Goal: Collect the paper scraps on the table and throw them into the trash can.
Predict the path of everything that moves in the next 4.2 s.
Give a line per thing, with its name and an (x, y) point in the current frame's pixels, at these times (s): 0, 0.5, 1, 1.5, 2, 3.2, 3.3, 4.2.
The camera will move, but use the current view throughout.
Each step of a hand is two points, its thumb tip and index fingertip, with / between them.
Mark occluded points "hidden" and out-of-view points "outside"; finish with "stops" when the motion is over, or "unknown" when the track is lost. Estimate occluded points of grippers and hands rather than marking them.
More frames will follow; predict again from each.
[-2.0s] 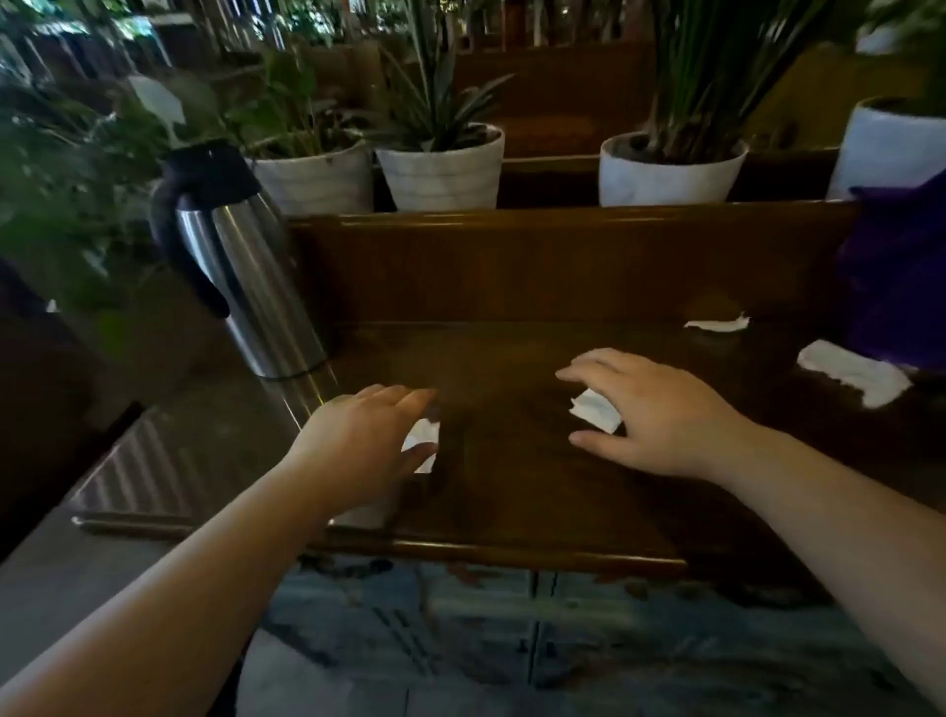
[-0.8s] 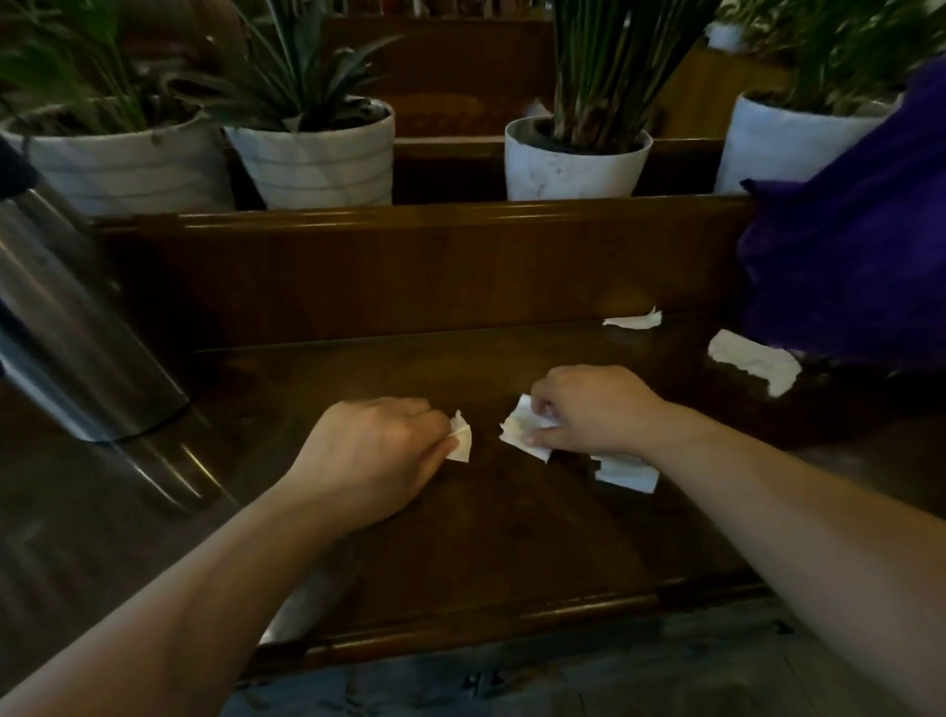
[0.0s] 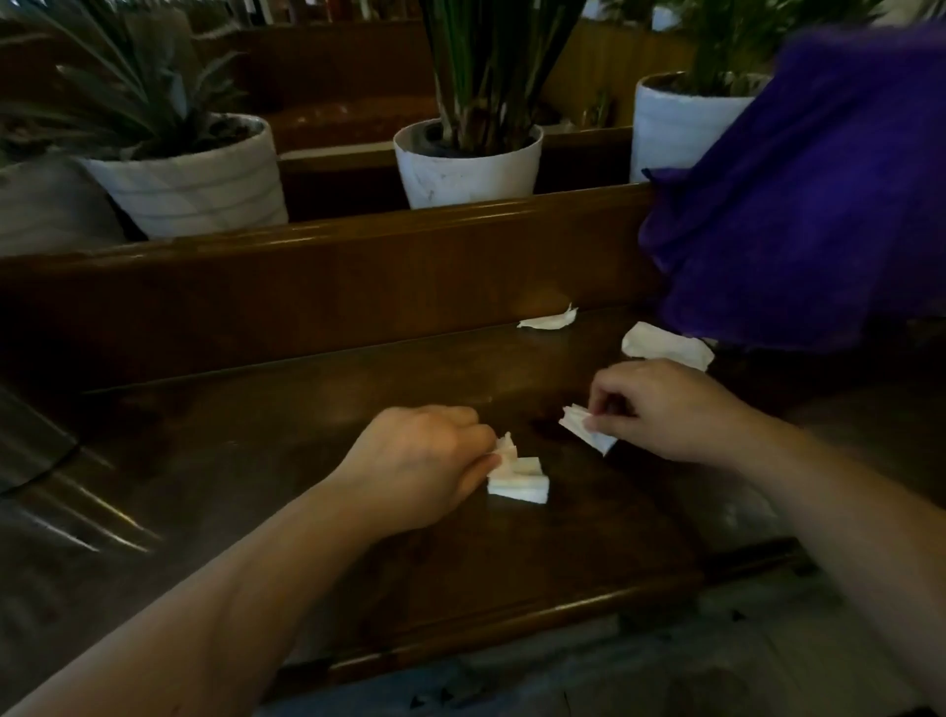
folded white paper scrap: (587, 429) (640, 448) (676, 372) (656, 374) (683, 378) (705, 402) (723, 426) outside
rectangular white paper scrap: (519, 483) (537, 467) (589, 382) (597, 376) (575, 327) (595, 373) (615, 395) outside
large torn white paper scrap: (667, 346) (667, 346) (667, 346) (647, 337) (663, 348) (682, 364) (704, 386) outside
thin white paper scrap: (548, 319) (548, 319) (548, 319) (548, 319) (567, 313) (605, 370) (630, 390) outside
left hand: (504, 453)/(499, 450) (556, 473)/(559, 447) (609, 377)/(599, 370) (617, 374)/(609, 363) (589, 324)/(578, 326) (607, 374)/(603, 367) (631, 399)/(628, 389) outside
right hand: (580, 423)/(587, 418) (632, 443)/(639, 441) (671, 360)/(677, 359) (659, 361)/(657, 358) (685, 363)/(684, 364) (705, 386)/(705, 388) (727, 414)/(729, 417) outside

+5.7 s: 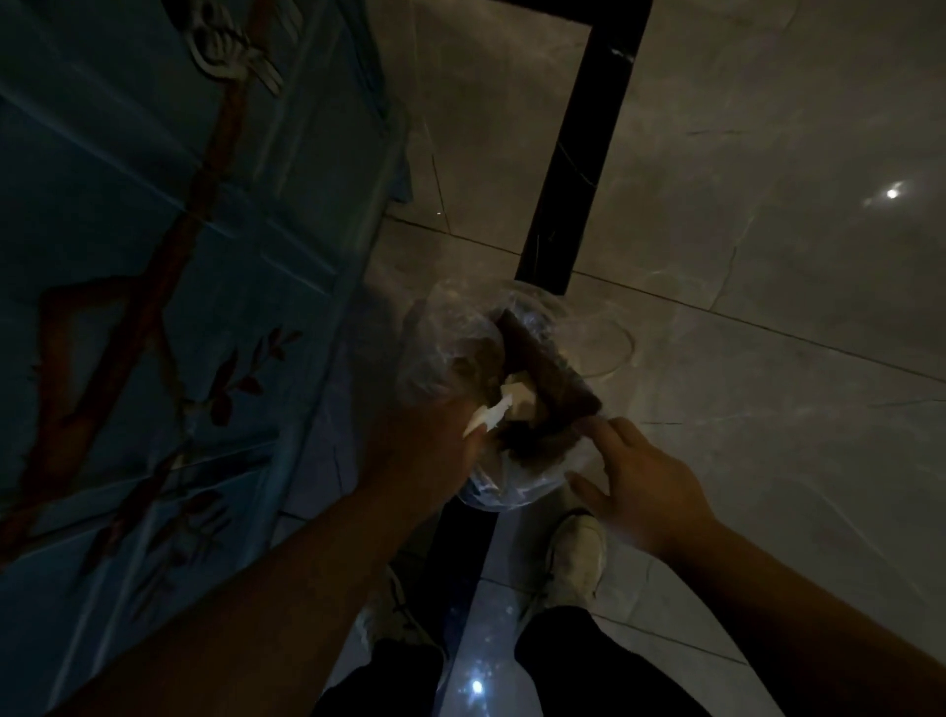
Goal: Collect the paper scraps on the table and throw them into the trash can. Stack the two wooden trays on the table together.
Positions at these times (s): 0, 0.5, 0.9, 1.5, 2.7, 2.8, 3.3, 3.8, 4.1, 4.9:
left hand: (487, 415)/(480, 401) (515, 451)/(488, 356) unknown
right hand: (568, 476)/(576, 423) (593, 484)/(616, 369) outside unknown

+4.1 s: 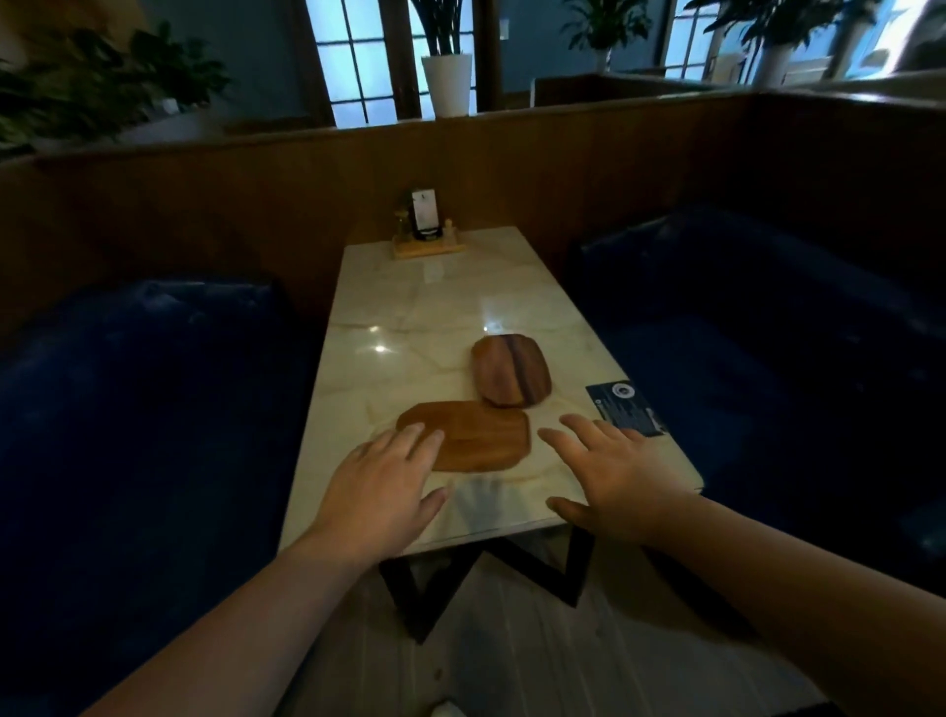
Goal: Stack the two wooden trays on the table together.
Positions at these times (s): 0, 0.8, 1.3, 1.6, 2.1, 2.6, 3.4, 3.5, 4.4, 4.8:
wooden tray with dark stripe: (510, 370) (510, 370) (512, 369) (511, 375) (517, 363) (482, 377) (464, 433) stops
left hand: (455, 484)/(441, 423) (461, 357)/(449, 347) (488, 340)/(472, 338) (492, 339)/(474, 345) (477, 333)/(475, 337) (425, 376)/(419, 380) (411, 445)/(405, 455) (409, 446)/(402, 460) (411, 446)/(398, 456) (402, 422)/(391, 437)
right hand: (541, 496)/(542, 422) (542, 364)/(561, 359) (543, 379)/(550, 388) (542, 384)/(542, 392) (556, 373)/(556, 379) (534, 358)/(535, 366) (508, 402)/(513, 404) (508, 404)/(510, 403) (506, 402)/(509, 401) (512, 403)/(520, 399)

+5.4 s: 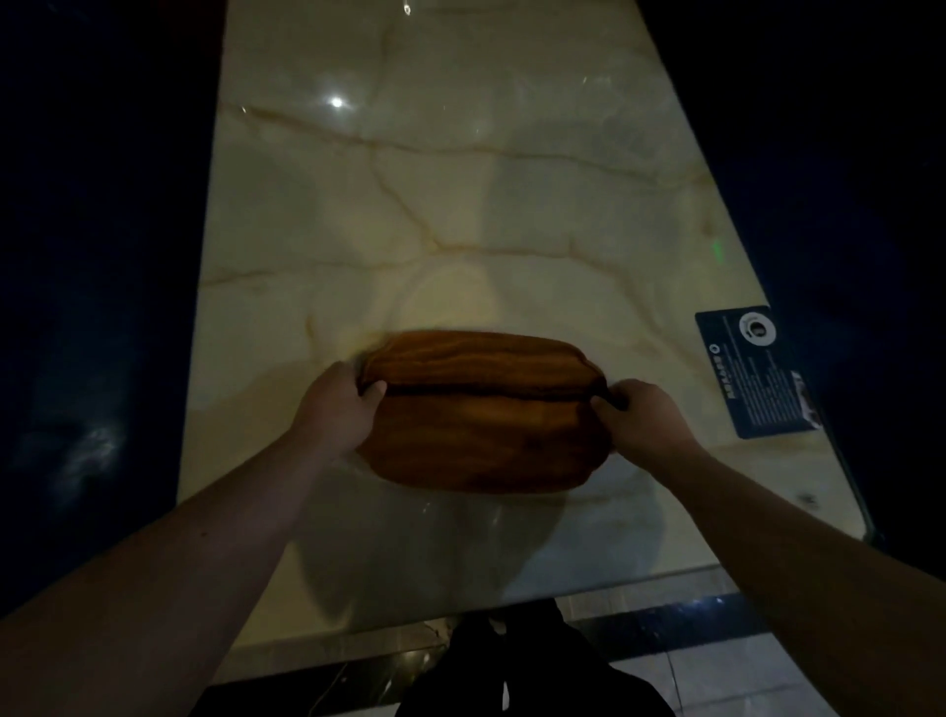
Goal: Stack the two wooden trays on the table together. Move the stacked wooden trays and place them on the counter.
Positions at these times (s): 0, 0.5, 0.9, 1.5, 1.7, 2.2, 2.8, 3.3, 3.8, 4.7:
wooden tray with dark stripe: (483, 411) (434, 417) (248, 508) hidden hidden hidden hidden hidden hidden hidden
left hand: (381, 377)/(358, 386) (273, 410)/(273, 419) outside unknown
right hand: (595, 394)/(596, 407) (561, 353)/(550, 358) (360, 333)/(365, 347) unknown

